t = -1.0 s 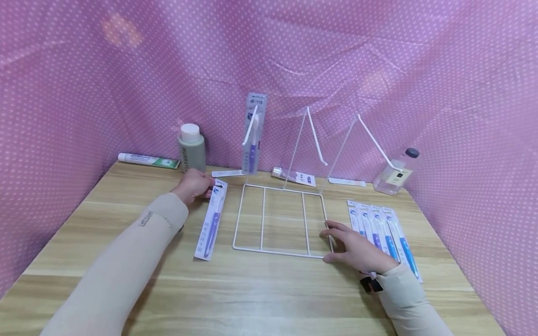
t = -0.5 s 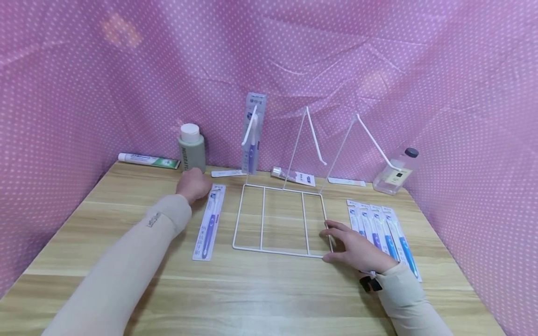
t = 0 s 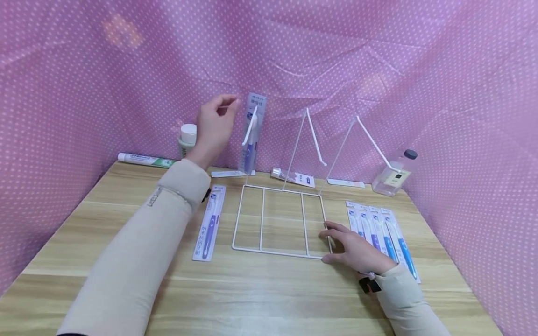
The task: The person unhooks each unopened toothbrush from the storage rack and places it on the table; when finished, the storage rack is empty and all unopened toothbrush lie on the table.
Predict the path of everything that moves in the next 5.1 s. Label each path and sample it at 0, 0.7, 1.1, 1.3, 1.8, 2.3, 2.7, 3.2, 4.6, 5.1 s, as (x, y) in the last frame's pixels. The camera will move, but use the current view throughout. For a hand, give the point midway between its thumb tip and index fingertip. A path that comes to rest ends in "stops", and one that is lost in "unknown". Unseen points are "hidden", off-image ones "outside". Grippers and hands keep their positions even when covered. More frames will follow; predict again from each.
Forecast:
packaged purple toothbrush: (251, 135) (255, 142) (250, 155) (245, 166) (234, 190) (180, 183) (184, 203) (192, 218) hidden (194, 226)
left hand: (235, 102) (244, 108) (241, 120) (238, 131) (232, 142) (177, 132) (183, 162) (194, 185) (245, 94) (247, 103)

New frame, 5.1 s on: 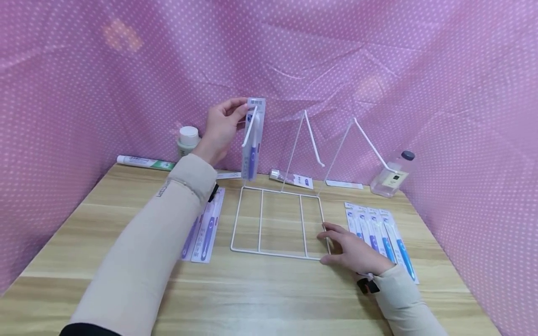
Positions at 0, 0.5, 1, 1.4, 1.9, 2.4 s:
packaged purple toothbrush: (253, 140) (247, 168) (229, 188) (190, 176) (169, 210) hidden
left hand: (245, 105) (238, 127) (231, 139) (182, 124) (170, 170) unknown

